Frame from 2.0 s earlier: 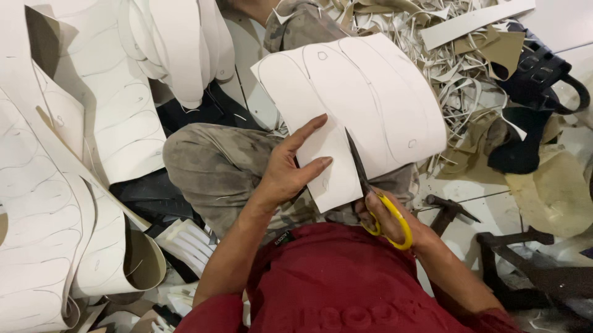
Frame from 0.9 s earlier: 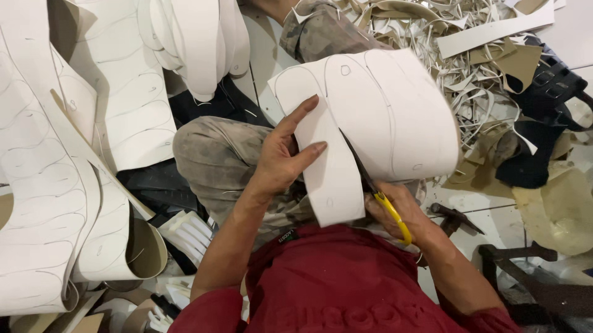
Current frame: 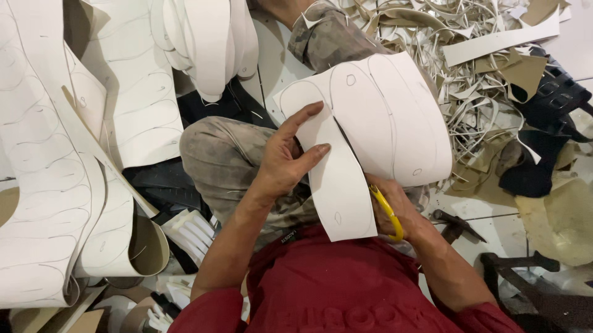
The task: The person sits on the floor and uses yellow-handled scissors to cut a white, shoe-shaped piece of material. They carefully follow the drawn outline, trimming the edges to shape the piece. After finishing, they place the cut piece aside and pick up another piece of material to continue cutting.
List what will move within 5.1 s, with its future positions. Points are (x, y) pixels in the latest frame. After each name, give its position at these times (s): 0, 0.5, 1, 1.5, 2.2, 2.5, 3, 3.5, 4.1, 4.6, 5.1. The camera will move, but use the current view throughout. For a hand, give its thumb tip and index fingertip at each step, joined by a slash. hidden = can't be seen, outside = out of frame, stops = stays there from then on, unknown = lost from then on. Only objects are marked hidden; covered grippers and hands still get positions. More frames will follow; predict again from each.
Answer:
yellow-handled scissors: (373, 189) (364, 178) (342, 158) (339, 164) (340, 180) (341, 182) (338, 179) (343, 178) (349, 190) (351, 183) (351, 180)
white shoe-shaped insole piece: (329, 159) (324, 163) (296, 158) (275, 125) (266, 116) (268, 117) (263, 119) (282, 137) (284, 142) (296, 153) (311, 166)
white sheet with drawn insole outlines: (393, 118) (385, 116) (375, 115) stops
left hand: (325, 147)/(316, 104) (322, 154)/(318, 120) (293, 152)/(291, 142) (295, 154)/(273, 110) (289, 151)/(266, 109) (289, 152)/(267, 110) (272, 138)/(268, 114) (293, 153)/(278, 107) (279, 134)/(261, 91) (295, 148)/(281, 104) (310, 161)/(299, 115)
right hand: (362, 193)/(357, 196) (338, 190)/(334, 176) (343, 161)/(332, 175) (334, 175)/(326, 181) (333, 191)/(324, 186) (331, 191)/(326, 195) (333, 188)/(339, 194) (331, 182)/(320, 174) (332, 193)/(325, 187) (326, 189)/(325, 181) (333, 193)/(320, 166)

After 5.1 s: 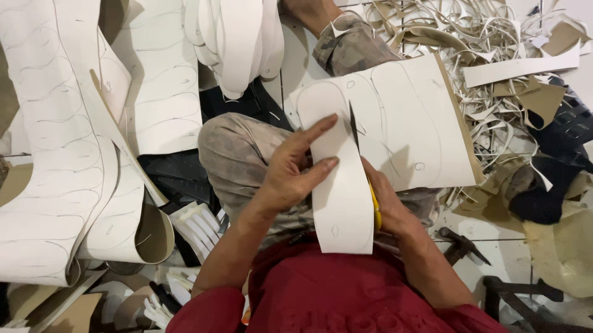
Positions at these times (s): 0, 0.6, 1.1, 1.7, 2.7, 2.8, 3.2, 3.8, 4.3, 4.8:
yellow-handled scissors: (371, 185) (361, 183) (365, 172) (366, 168) (369, 173) (370, 173) (373, 176) (375, 180) (373, 183) (375, 186)
white shoe-shaped insole piece: (336, 166) (329, 166) (338, 171) (331, 174) (310, 175) (307, 176) (304, 175) (299, 177) stops
left hand: (336, 162)/(330, 116) (322, 140)/(311, 102) (338, 153)/(333, 116) (336, 158)/(339, 125) (318, 164)/(328, 137) (316, 164)/(328, 138) (309, 166)/(326, 141) (301, 172)/(322, 151) (301, 172)/(324, 151) (303, 172)/(327, 152)
right hand: (352, 195)/(339, 170) (336, 196)/(336, 180) (357, 178)/(341, 165) (350, 175)/(348, 163) (364, 183)/(370, 184) (362, 185)/(371, 183) (366, 189)/(376, 188) (369, 191)/(380, 192) (366, 195)/(375, 193) (367, 195)/(380, 198)

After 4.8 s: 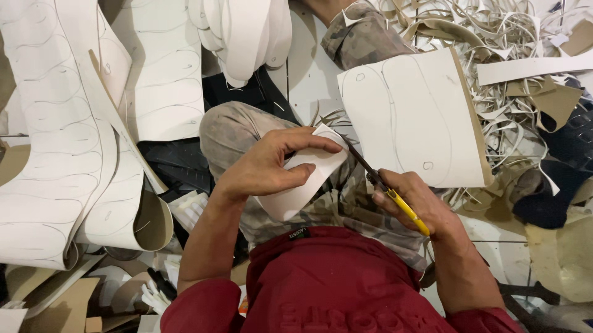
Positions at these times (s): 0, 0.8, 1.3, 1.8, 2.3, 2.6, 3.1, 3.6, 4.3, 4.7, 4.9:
yellow-handled scissors: (382, 185) (383, 188) (387, 164) (384, 148) (369, 163) (373, 160) (375, 163) (374, 167) (376, 174) (373, 182) (367, 181)
white shoe-shaped insole piece: (304, 174) (298, 179) (291, 157) (343, 119) (291, 86) (312, 98) (313, 95) (303, 87) (300, 85) (299, 91) (293, 71)
left hand: (310, 169)/(336, 150) (307, 175)/(339, 161) (304, 140)/(292, 91) (350, 168)/(346, 142) (347, 129)/(335, 98) (362, 130)/(346, 98) (362, 130)/(346, 99) (354, 136)/(341, 96) (341, 139)/(336, 94) (318, 124)/(315, 88) (324, 128)/(313, 79)
right hand: (373, 194)/(386, 197) (377, 200)/(389, 199) (379, 174)/(382, 186) (362, 152)/(361, 154) (365, 187)/(348, 170) (364, 180)/(350, 140) (370, 177)/(358, 176) (366, 177)/(358, 176) (372, 184)/(375, 189) (369, 188)/(373, 194) (363, 193)/(365, 193)

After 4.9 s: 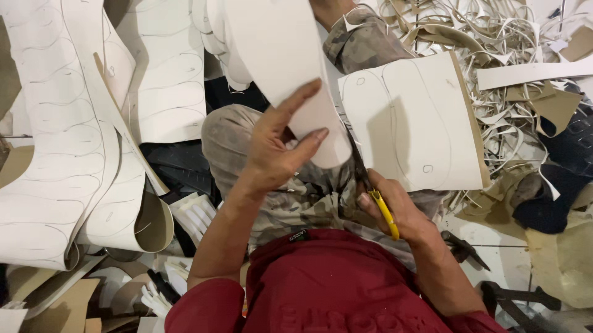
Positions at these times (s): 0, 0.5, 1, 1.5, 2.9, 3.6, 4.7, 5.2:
yellow-handled scissors: (367, 183) (370, 181) (378, 183) (381, 189) (374, 161) (375, 165) (378, 164) (380, 164)
white shoe-shaped insole piece: (295, 74) (304, 78) (322, 92) (323, 97) (343, 125) (342, 139) (343, 155) (340, 161)
left hand: (325, 130)/(314, 82) (331, 138)/(325, 91) (338, 136)/(334, 89) (342, 143)/(332, 95) (351, 151)/(346, 106) (341, 143)/(340, 105) (347, 152)/(345, 112) (345, 160)/(352, 122)
right hand: (363, 195)/(365, 195) (368, 188)/(369, 193) (360, 185)/(353, 179) (365, 187)/(363, 198) (354, 182)/(350, 168) (371, 173)/(354, 171) (373, 167)/(354, 142) (372, 176)/(355, 160)

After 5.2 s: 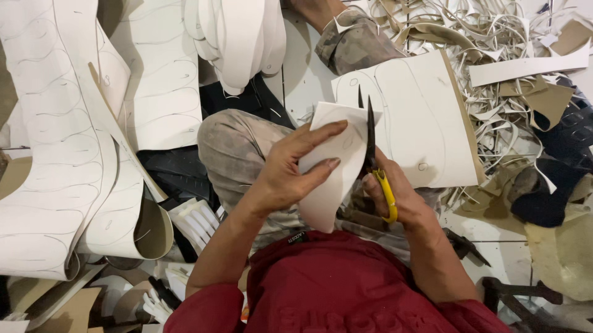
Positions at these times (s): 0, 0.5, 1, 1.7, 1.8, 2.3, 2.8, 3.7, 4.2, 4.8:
yellow-handled scissors: (373, 165) (376, 164) (378, 169) (383, 179) (384, 180) (375, 183) (384, 162) (360, 167) (363, 167) (366, 173)
white shoe-shaped insole piece: (332, 163) (323, 163) (309, 166) (295, 175) (294, 177) (289, 188) (279, 81) (296, 96) (297, 95) (291, 88)
left hand: (337, 162)/(342, 124) (331, 161)/(341, 127) (317, 162)/(336, 129) (303, 174)/(330, 140) (300, 175)/(329, 141) (305, 183)/(338, 163) (244, 107)/(224, 97) (349, 131)/(323, 97) (347, 133)/(322, 99) (339, 137)/(319, 100)
right hand: (366, 176)/(350, 161) (371, 172)/(363, 181) (373, 180)/(373, 186) (382, 187)/(391, 193) (380, 190)/(391, 194) (369, 192)/(380, 193) (377, 170)/(367, 186) (353, 181)/(345, 152) (352, 177)/(348, 166) (361, 180)/(354, 193)

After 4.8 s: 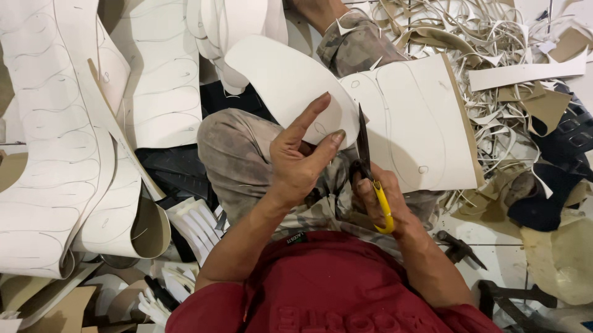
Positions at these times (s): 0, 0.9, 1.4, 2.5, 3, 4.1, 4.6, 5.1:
yellow-handled scissors: (368, 174) (374, 168) (375, 170) (382, 161) (359, 168) (439, 143) (451, 150) (377, 207)
white shoe-shaped insole piece: (295, 88) (306, 85) (305, 81) (297, 66) (307, 81) (240, 14) stops
white sheet with drawn insole outlines: (409, 125) (409, 125) (409, 125) (409, 125) (409, 125) (409, 125) (400, 130) (346, 43)
left hand: (342, 137)/(323, 101) (346, 149)/(340, 112) (340, 151)/(336, 114) (314, 131)/(316, 108) (328, 131)/(314, 99) (204, 68)/(161, 46) (379, 166)/(378, 147) (332, 94)/(300, 34)
right hand: (362, 181)/(355, 194) (371, 173)/(358, 178) (371, 173)/(368, 183) (377, 168)/(365, 178) (355, 177)/(342, 180) (442, 149)/(419, 161) (458, 152)/(422, 162) (371, 208)/(357, 188)

